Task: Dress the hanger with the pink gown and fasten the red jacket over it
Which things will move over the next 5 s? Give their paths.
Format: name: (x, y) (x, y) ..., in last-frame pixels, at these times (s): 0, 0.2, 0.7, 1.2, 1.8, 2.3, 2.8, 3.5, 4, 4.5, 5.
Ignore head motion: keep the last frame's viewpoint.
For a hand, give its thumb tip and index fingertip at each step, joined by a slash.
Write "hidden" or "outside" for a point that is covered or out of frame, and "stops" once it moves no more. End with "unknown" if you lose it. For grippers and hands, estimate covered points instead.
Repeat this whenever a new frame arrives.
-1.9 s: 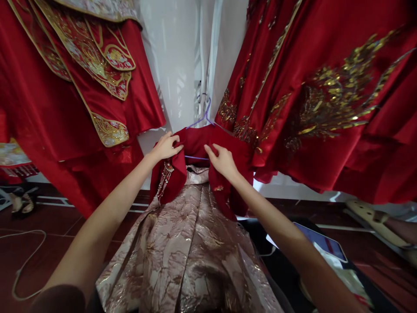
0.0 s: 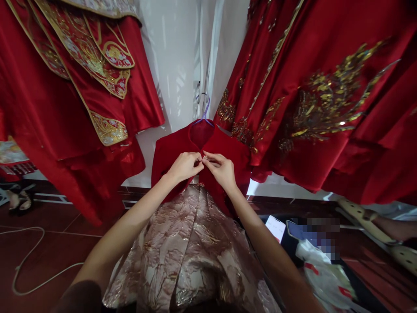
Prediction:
red jacket with pearl clasps: (200, 155) (200, 154) (194, 150) (198, 157) (203, 157) (201, 159) (203, 164) (199, 164) stops
left hand: (202, 164)/(202, 165) (201, 164)/(201, 165) (196, 156)/(196, 157) (198, 165)/(195, 166) (201, 154)/(199, 167) (201, 164)/(206, 172) (202, 183)/(194, 186) (192, 181)/(191, 181) (173, 175)/(169, 170) (173, 171)/(171, 168) (173, 170)/(171, 168)
right hand: (205, 161)/(204, 152) (204, 161)/(204, 153) (198, 159)/(207, 142) (203, 181)/(207, 171) (212, 173)/(212, 179) (209, 168)/(213, 167) (205, 182)/(208, 178) (197, 187)/(195, 182) (196, 182)/(200, 183) (176, 169)/(176, 166) (177, 169)/(175, 167)

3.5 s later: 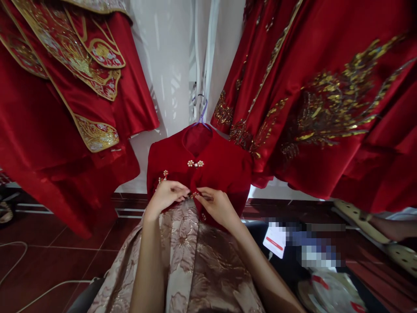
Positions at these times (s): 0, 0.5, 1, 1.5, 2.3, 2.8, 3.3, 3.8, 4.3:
left hand: (190, 191)/(189, 191) (170, 184)/(164, 179) (169, 180)/(167, 176) (169, 179)/(167, 175) (176, 201)/(174, 189) (161, 200)/(151, 179) (165, 204)/(164, 193) (170, 200)/(167, 195) (161, 196)/(160, 193)
right hand: (196, 197)/(194, 192) (195, 193)/(199, 193) (173, 178)/(173, 174) (173, 178)/(171, 175) (193, 201)/(192, 194) (193, 207)/(194, 203) (199, 203)/(203, 199) (197, 199)/(198, 193) (198, 199)/(201, 196)

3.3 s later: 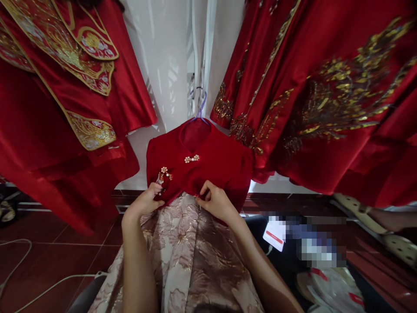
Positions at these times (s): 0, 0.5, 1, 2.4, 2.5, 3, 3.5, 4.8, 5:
left hand: (165, 202)/(163, 191) (170, 198)/(166, 192) (160, 194)/(159, 191) (183, 202)/(180, 195) (183, 202)/(181, 196) (182, 203)/(181, 198) (173, 202)/(170, 195) (183, 205)/(182, 200) (183, 204)/(181, 201)
right hand: (199, 200)/(203, 196) (197, 197)/(198, 190) (198, 196)/(200, 194) (188, 198)/(181, 184) (187, 198)/(181, 185) (187, 199)/(180, 188) (186, 202)/(181, 189) (188, 198)/(186, 196) (188, 199)/(186, 197)

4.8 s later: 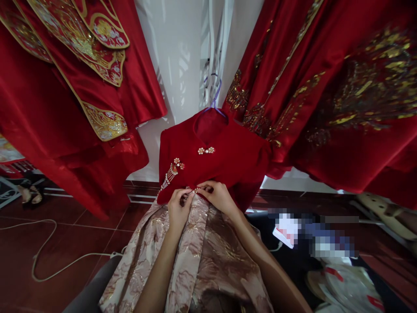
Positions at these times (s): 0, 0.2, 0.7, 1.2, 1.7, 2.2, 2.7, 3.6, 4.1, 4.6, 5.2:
pink brocade gown: (197, 243) (197, 243) (197, 243) (197, 243) (197, 243) (197, 243) (197, 243) (197, 243) (197, 243) (197, 243) (212, 234)
red jacket with pearl clasps: (210, 161) (210, 161) (210, 160) (210, 161) (213, 164) (215, 164) (215, 164) (215, 135) (218, 133) (217, 136) (207, 151)
purple wire hanger: (213, 107) (213, 107) (213, 107) (213, 107) (213, 107) (213, 107) (213, 107) (213, 107) (213, 107) (213, 107) (222, 108)
left hand: (193, 196)/(192, 192) (193, 196)/(191, 193) (191, 188)/(189, 186) (184, 167)/(183, 167) (210, 156)/(210, 153) (208, 156)/(213, 157) (210, 154)/(211, 154) (176, 145)/(176, 127) (162, 128)/(162, 119) (179, 134)/(174, 138) (166, 147)/(164, 148)
right hand: (198, 190)/(197, 188) (198, 191)/(196, 189) (202, 194)/(199, 191) (206, 198)/(204, 195) (221, 209)/(219, 206) (234, 184)/(229, 180) (216, 147)/(215, 137) (221, 143)/(242, 134) (247, 133)/(264, 128) (270, 145)/(267, 129) (260, 139)/(258, 138)

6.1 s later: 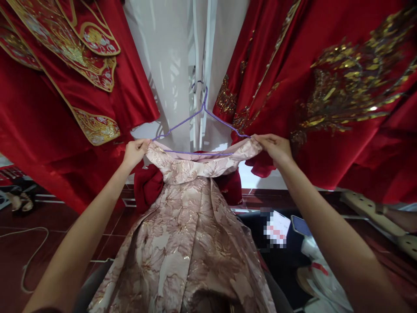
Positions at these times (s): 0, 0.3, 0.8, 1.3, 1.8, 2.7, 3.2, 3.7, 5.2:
red jacket with pearl clasps: (192, 156) (192, 156) (192, 156) (192, 156) (192, 156) (192, 156) (192, 156) (190, 161) (186, 150)
left hand: (150, 144)/(152, 148) (160, 159)/(162, 162) (200, 162)/(199, 168) (214, 163)/(211, 168) (193, 148)/(196, 150) (154, 146)/(155, 148) (153, 143)/(155, 143) (153, 157)/(152, 158) (171, 138)/(168, 145)
right hand: (254, 138)/(255, 138) (248, 170)/(248, 170) (256, 165)/(255, 165) (243, 133)/(243, 134) (237, 129)/(237, 129) (239, 126)/(240, 127) (236, 128)/(237, 131) (235, 129)/(236, 131) (217, 143)/(211, 153)

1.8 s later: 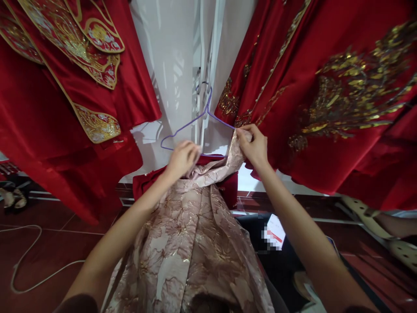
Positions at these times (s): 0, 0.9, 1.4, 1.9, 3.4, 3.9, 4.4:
red jacket with pearl clasps: (203, 162) (203, 162) (203, 162) (193, 161) (191, 150) (186, 148) (191, 149)
left hand: (196, 149)/(198, 151) (156, 145)/(157, 147) (155, 142)/(156, 142) (154, 156)/(153, 157) (173, 138)/(170, 144) (171, 137)/(168, 143) (174, 139)/(170, 145)
right hand: (240, 130)/(240, 131) (241, 128)/(243, 129) (238, 130)/(239, 133) (237, 130)/(239, 133) (219, 144)/(213, 154) (217, 143)/(212, 159) (217, 135)/(220, 147)

